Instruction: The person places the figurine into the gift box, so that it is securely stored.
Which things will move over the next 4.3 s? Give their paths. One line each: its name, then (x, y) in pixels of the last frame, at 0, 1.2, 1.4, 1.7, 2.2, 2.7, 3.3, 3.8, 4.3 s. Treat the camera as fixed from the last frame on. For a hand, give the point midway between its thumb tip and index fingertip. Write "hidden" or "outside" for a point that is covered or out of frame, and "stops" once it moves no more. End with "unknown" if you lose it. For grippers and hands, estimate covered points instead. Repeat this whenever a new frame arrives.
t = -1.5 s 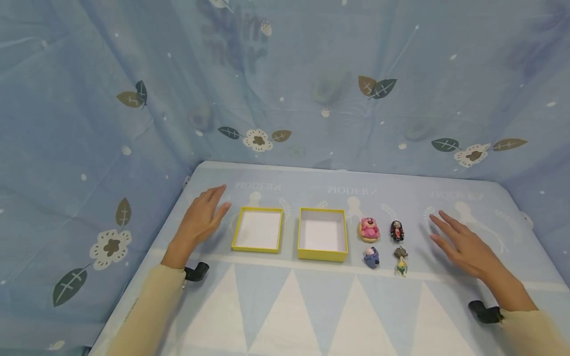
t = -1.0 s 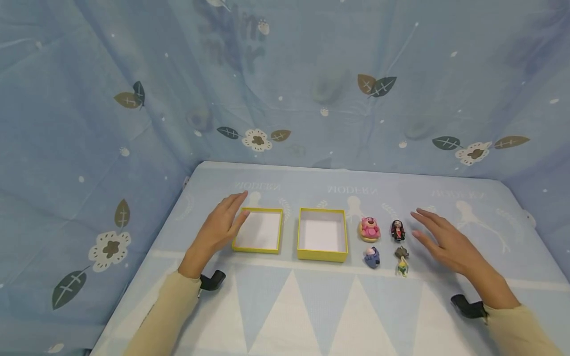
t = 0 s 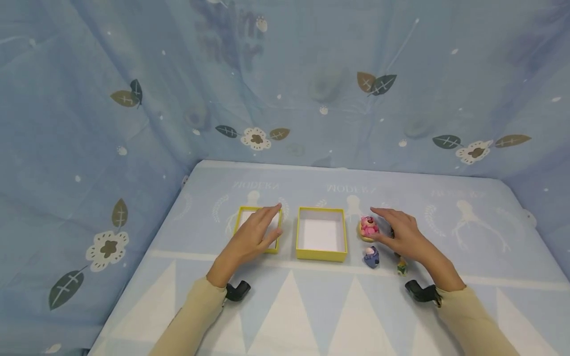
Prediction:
pink bear figurine: (368, 228) (368, 228) (368, 228) (369, 228) (370, 223) (369, 221) (363, 218) (348, 221) (328, 225)
left hand: (279, 218) (305, 228) stops
right hand: (369, 225) (367, 229) (367, 229) (366, 230) (368, 226) (366, 224) (360, 222) (347, 223) (326, 226)

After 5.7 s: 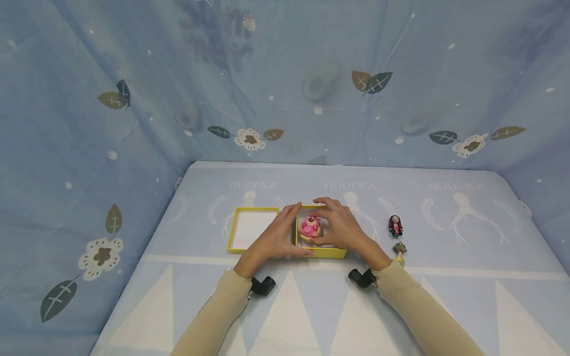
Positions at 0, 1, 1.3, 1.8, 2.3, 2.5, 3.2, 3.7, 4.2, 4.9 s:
right hand: (306, 230) (307, 231) (307, 231) (306, 230) (305, 230) (305, 230) (308, 227) (326, 226) (355, 232) (370, 253)

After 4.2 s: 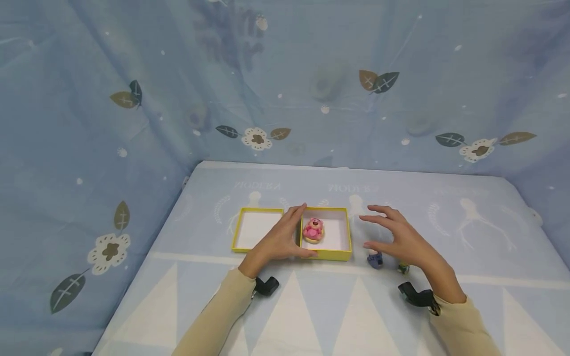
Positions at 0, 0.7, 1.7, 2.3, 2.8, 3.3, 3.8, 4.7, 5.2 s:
blue donkey figurine: (375, 259) (375, 259) (374, 256) (372, 251) (374, 247) (374, 248) (376, 245) (379, 244) (371, 243)
right hand: (360, 234) (375, 256) (374, 259) (371, 253) (371, 250) (372, 252) (374, 250) (377, 248) (371, 246)

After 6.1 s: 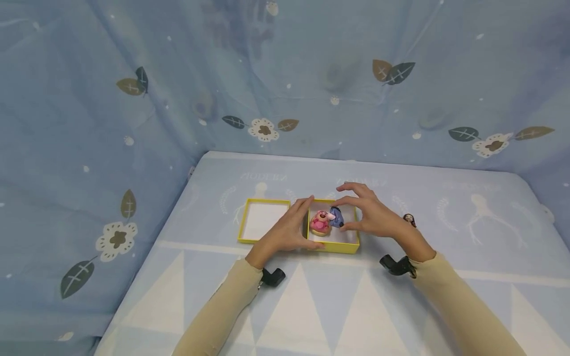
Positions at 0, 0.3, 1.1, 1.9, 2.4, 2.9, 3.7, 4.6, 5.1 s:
blue donkey figurine: (335, 218) (325, 222) (317, 231) (318, 233) stops
right hand: (335, 220) (324, 224) (317, 234) stops

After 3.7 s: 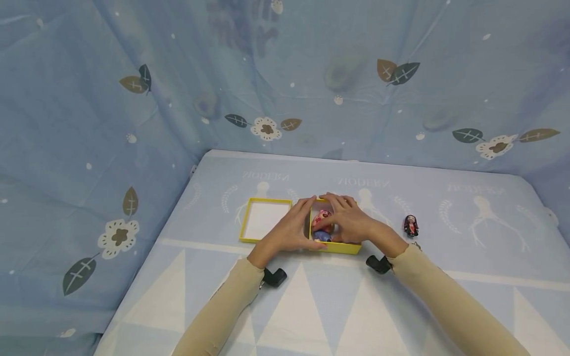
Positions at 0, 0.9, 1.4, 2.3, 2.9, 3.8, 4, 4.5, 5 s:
right hand: (319, 238) (317, 236) (320, 236) (407, 213) (417, 225) (410, 223) (410, 221) (408, 224) (408, 226)

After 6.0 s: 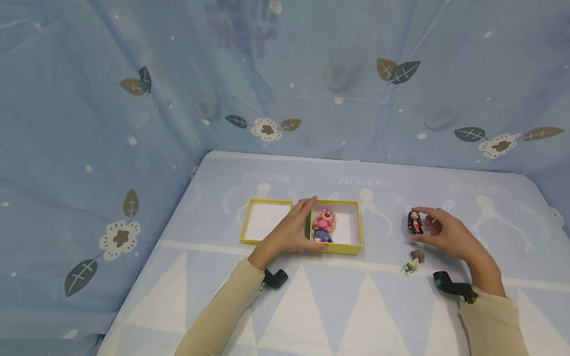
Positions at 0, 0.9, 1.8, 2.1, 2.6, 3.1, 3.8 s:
black-haired girl figurine: (415, 222) (409, 219) (389, 219) (377, 217) (358, 215) (345, 217) (344, 219)
right hand: (410, 226) (404, 221) (384, 222) (373, 220) (354, 219) (341, 220) (340, 222)

